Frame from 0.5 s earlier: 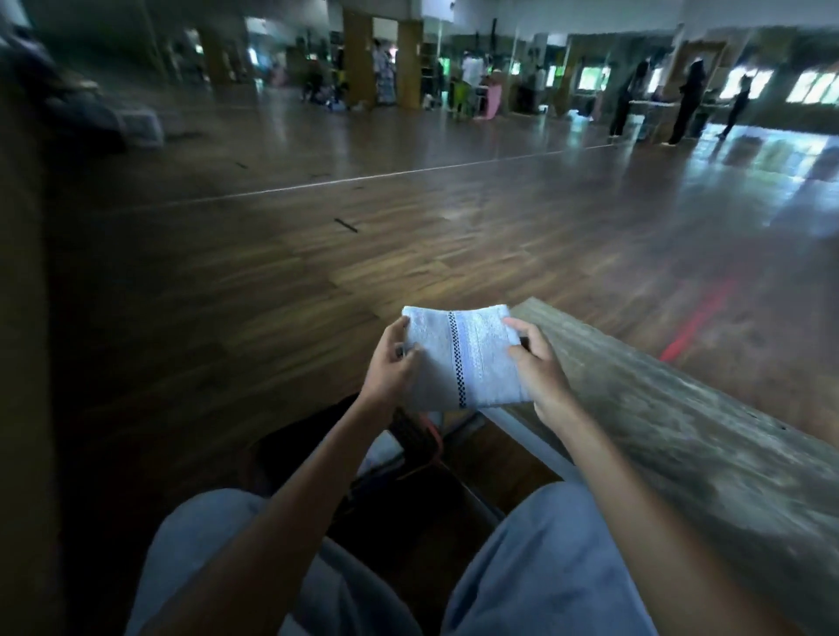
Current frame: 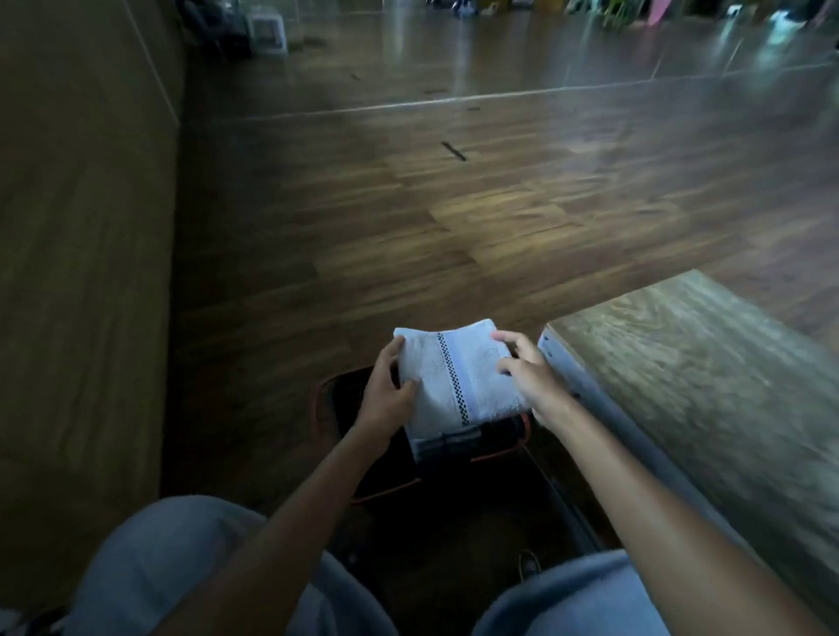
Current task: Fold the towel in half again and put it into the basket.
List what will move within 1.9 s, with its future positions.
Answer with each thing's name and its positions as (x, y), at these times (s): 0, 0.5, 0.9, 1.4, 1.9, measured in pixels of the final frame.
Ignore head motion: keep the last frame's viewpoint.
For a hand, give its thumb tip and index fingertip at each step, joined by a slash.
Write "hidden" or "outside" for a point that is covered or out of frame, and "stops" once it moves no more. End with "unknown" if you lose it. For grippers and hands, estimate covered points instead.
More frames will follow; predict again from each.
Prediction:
folded white towel with checkered stripe: (456, 376) (439, 389) (436, 399) stops
left hand: (417, 377)/(403, 338) (413, 396)/(403, 372) (411, 407)/(402, 385) (424, 412)/(417, 388) (428, 408)/(412, 389)
right hand: (501, 369)/(490, 338) (469, 382)/(458, 361) (459, 392)/(456, 377) (440, 403)/(452, 377) (437, 400)/(454, 377)

